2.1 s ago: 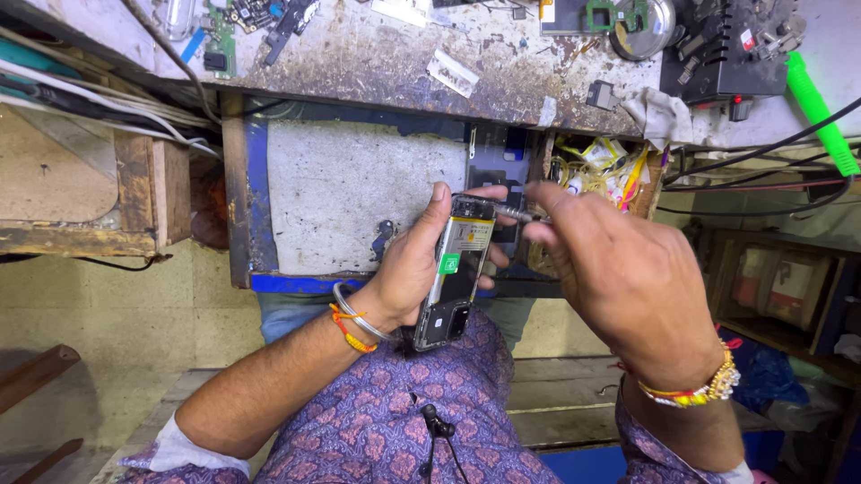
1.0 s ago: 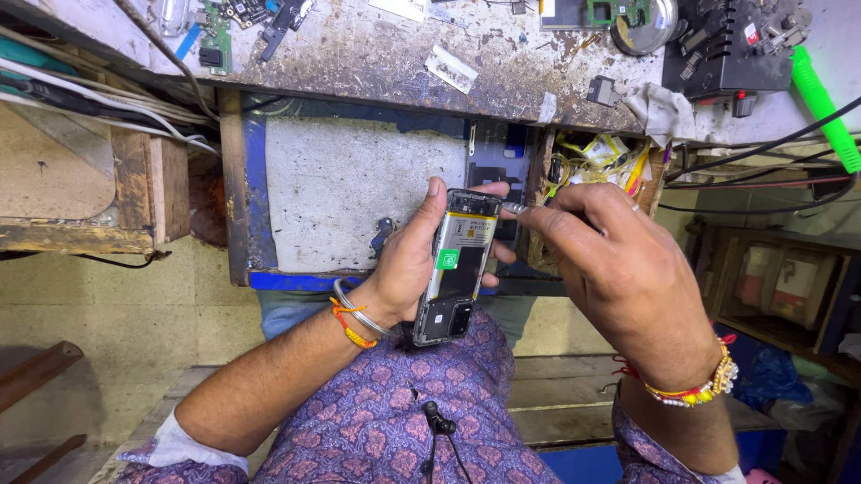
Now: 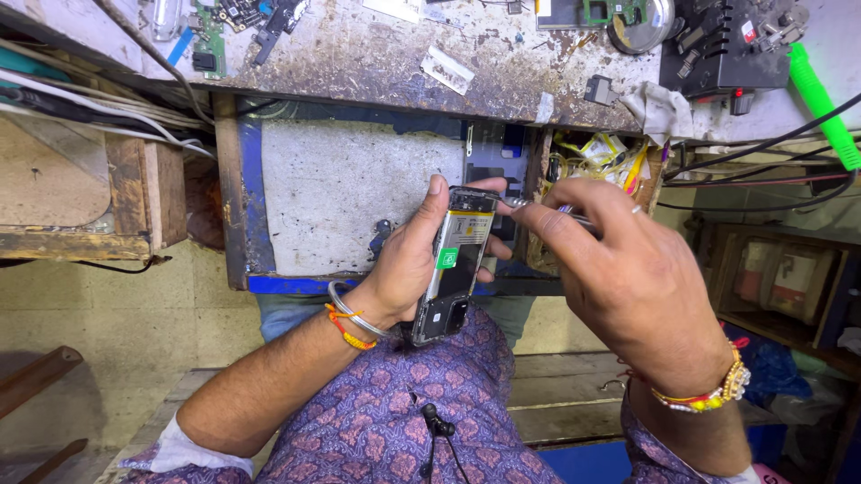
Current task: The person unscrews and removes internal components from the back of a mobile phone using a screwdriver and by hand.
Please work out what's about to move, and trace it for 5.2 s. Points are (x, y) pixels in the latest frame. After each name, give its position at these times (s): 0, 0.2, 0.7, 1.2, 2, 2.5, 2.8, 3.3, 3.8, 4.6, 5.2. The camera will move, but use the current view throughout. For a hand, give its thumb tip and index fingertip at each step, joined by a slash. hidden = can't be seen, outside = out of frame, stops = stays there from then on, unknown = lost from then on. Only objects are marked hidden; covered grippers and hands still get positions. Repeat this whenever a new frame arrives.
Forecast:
black smartphone with exposed battery: (455, 266) (455, 265) (444, 250) (449, 241) (435, 198) (436, 199) (398, 237) (434, 280) (441, 283) (399, 336) (421, 332)
silver precision screwdriver: (554, 214) (553, 217) (570, 208) (585, 218) (535, 208) (569, 221) (637, 247) (530, 224) (518, 238) (502, 188) (543, 190)
left hand: (434, 180)/(502, 184) (434, 180)/(504, 185) (458, 183)/(495, 171) (492, 225)/(516, 184) (471, 233)/(499, 122) (472, 231)/(499, 120) (418, 220)/(435, 137) (432, 259)/(485, 193) (449, 274)/(483, 196) (412, 311)/(449, 256) (404, 393)/(424, 341)
right hand: (559, 238)/(524, 205) (554, 225)/(555, 186) (583, 230)/(582, 226) (594, 248)/(594, 237) (529, 232)/(529, 211) (543, 229)/(558, 217) (625, 238)/(651, 230) (522, 230)/(527, 211) (502, 234)/(513, 221) (497, 199)/(517, 192) (513, 183)/(527, 167)

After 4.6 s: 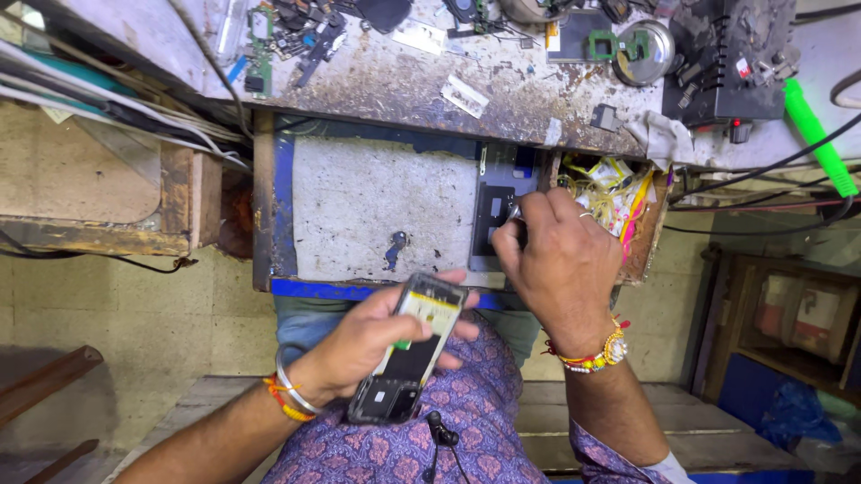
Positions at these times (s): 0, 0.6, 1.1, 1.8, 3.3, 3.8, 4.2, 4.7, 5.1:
black smartphone with exposed battery: (409, 348) (430, 346) (328, 301) (381, 266) (404, 274) (407, 273) (409, 307) (410, 331) (393, 293)
silver precision screwdriver: (514, 212) (554, 216) (569, 219) (446, 0) (462, 230) (447, 249) (422, 243) (457, 259) (499, 212)
left hand: (423, 324)/(461, 274) (411, 405)/(433, 355) (299, 275)/(307, 253) (329, 197)/(413, 185) (377, 216)/(437, 191) (373, 213)/(434, 190) (376, 226)/(455, 234) (401, 238)/(473, 278) (365, 223)/(435, 220)
right hand: (509, 222)/(528, 216) (525, 207)/(539, 193) (558, 224)/(578, 175) (463, 19)/outside (460, 237)/(487, 236) (453, 252)/(474, 256) (414, 270)/(403, 241) (462, 254)/(446, 248) (517, 218)/(501, 205)

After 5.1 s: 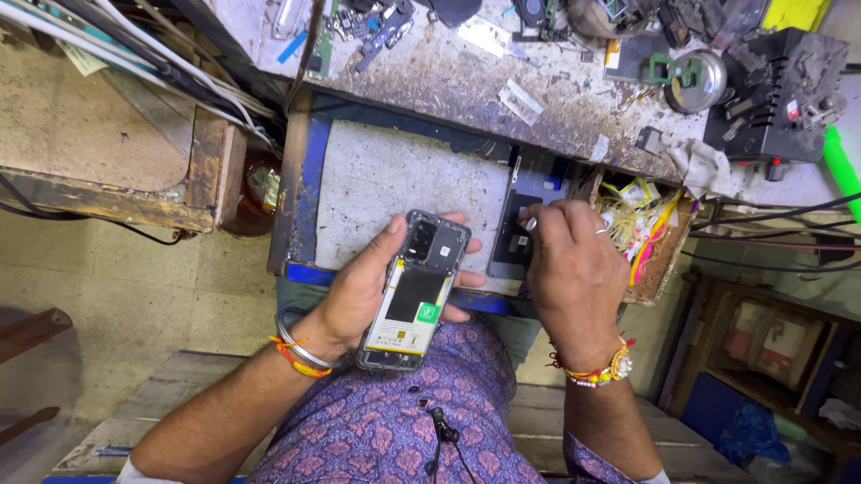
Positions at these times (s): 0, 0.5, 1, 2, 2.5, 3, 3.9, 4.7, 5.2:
black smartphone with exposed battery: (414, 292) (425, 286) (436, 292) (430, 279) (440, 279) (445, 281) (489, 299) (487, 301) (478, 302)
silver precision screwdriver: (529, 223) (619, 238) (480, 300) (489, 275) (490, 281) (502, 273) (586, 261) (571, 279) (569, 272)
left hand: (397, 218)/(463, 222) (436, 284)/(457, 204) (456, 271)/(470, 211) (450, 251)/(448, 191) (460, 257)/(461, 197) (466, 255)/(467, 197) (514, 308)/(539, 217) (522, 280)/(545, 232) (516, 278)/(533, 229)
right hand: (546, 231)/(532, 217) (609, 255)/(642, 210) (498, 321)/(527, 326) (473, 287)/(494, 271) (486, 304)/(483, 273) (520, 305)/(495, 284) (587, 284)/(590, 269) (567, 294)/(578, 280) (554, 283)/(576, 268)

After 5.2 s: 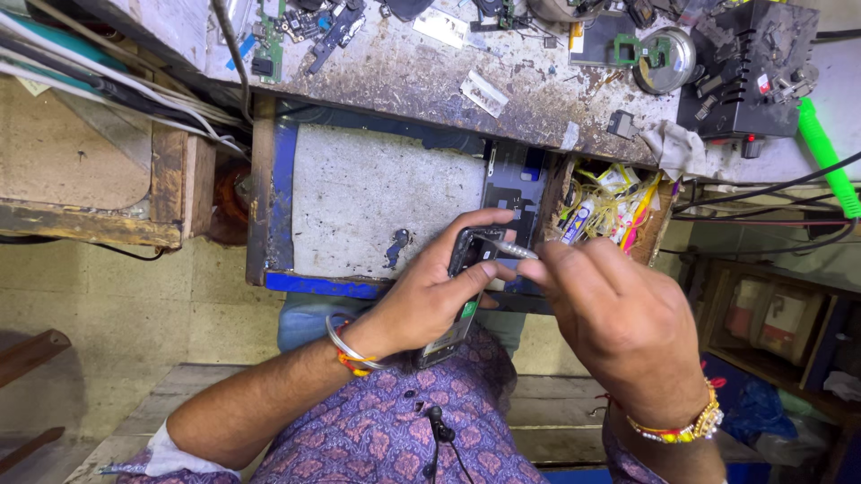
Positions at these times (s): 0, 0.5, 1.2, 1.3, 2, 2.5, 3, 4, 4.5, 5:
black smartphone with exposed battery: (459, 297) (447, 297) (447, 299) (448, 297) (447, 295) (478, 295) (479, 281) (466, 280) stops
silver precision screwdriver: (541, 258) (528, 253) (524, 254) (521, 253) (531, 260) (573, 253) (569, 287) (540, 285) (546, 286) (581, 287)
left hand: (494, 270)/(508, 218) (483, 259)/(497, 215) (481, 257)/(495, 218) (479, 257)/(494, 219) (479, 257)/(493, 220) (508, 296)/(534, 217) (503, 279)/(526, 214) (489, 267)/(501, 202) (482, 242)/(497, 199) (447, 210)/(503, 197)
right hand: (527, 271)/(547, 254) (506, 270)/(526, 252) (521, 280)/(520, 236) (548, 278)/(515, 240) (536, 272)/(519, 257) (571, 274)/(557, 250) (572, 303)/(559, 285) (526, 307)/(515, 282) (553, 322)/(531, 298) (583, 303)/(581, 301)

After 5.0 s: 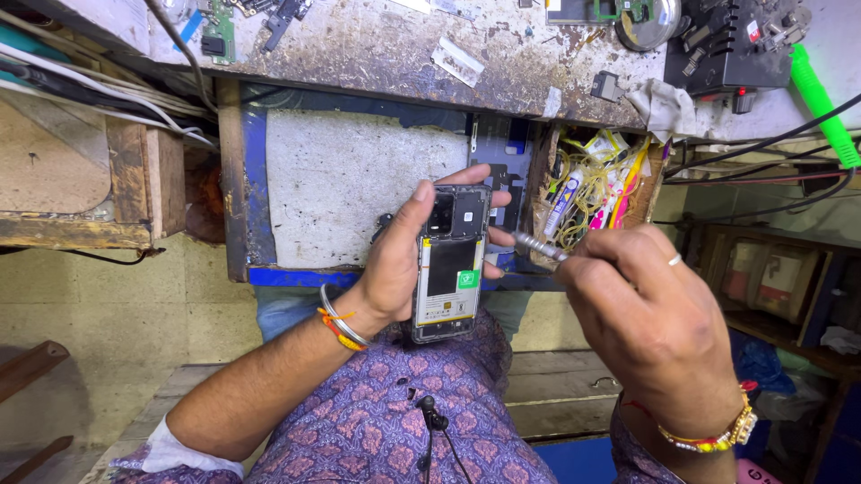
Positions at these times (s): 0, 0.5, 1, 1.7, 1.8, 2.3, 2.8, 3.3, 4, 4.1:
black smartphone with exposed battery: (451, 262) (454, 267) (453, 269) (448, 263) (449, 262) (453, 258) (451, 258) (462, 266) (465, 274) (463, 276)
silver precision screwdriver: (568, 259) (554, 275) (546, 267) (533, 256) (534, 254) (536, 245) (550, 251) (562, 253) (552, 255) (552, 254)
left hand: (426, 186)/(486, 171) (409, 182)/(498, 188) (416, 189)/(499, 191) (402, 186)/(481, 179) (404, 187)/(483, 182) (407, 183)/(485, 179) (408, 181)/(483, 172) (423, 182)/(508, 194) (436, 201)/(508, 205) (429, 196)/(507, 205)
right hand: (572, 275)/(569, 274) (540, 280)/(559, 265) (530, 268)/(557, 259) (551, 290)/(517, 261) (520, 283)/(519, 226) (551, 276)/(524, 245) (561, 274)/(530, 252) (579, 280)/(545, 257) (546, 275)/(547, 247) (554, 283)/(526, 244)

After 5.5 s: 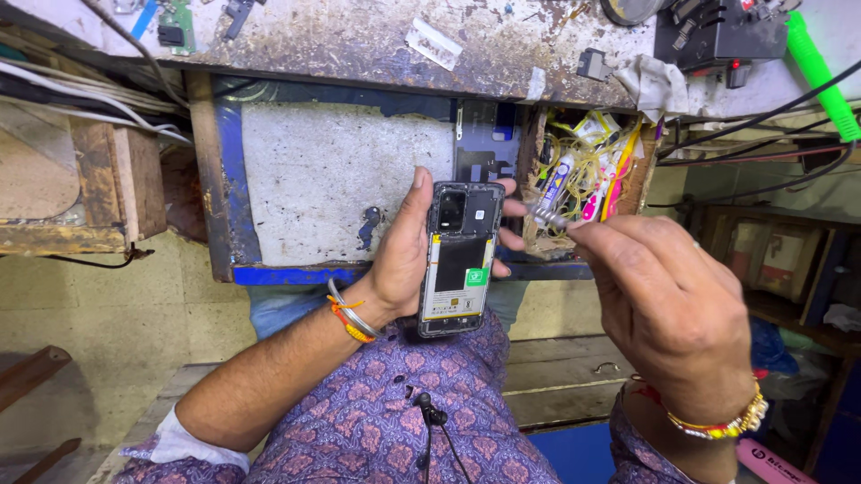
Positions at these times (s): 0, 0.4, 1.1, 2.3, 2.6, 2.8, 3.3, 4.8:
silver precision screwdriver: (581, 230) (562, 227) (548, 225) (575, 227) (560, 223) (551, 226) (546, 229) (565, 224)
left hand: (419, 170)/(512, 182) (422, 176)/(515, 190) (432, 188)/(506, 191) (419, 170)/(499, 166) (428, 177)/(517, 185) (428, 182)/(512, 185) (426, 185)/(506, 187) (430, 174)/(508, 176)
right hand: (581, 243)/(583, 228) (570, 240)/(571, 228) (564, 254)/(536, 215) (582, 244)/(585, 226) (563, 237)/(562, 221) (557, 243)/(552, 222) (538, 236)/(547, 225) (562, 240)/(563, 230)

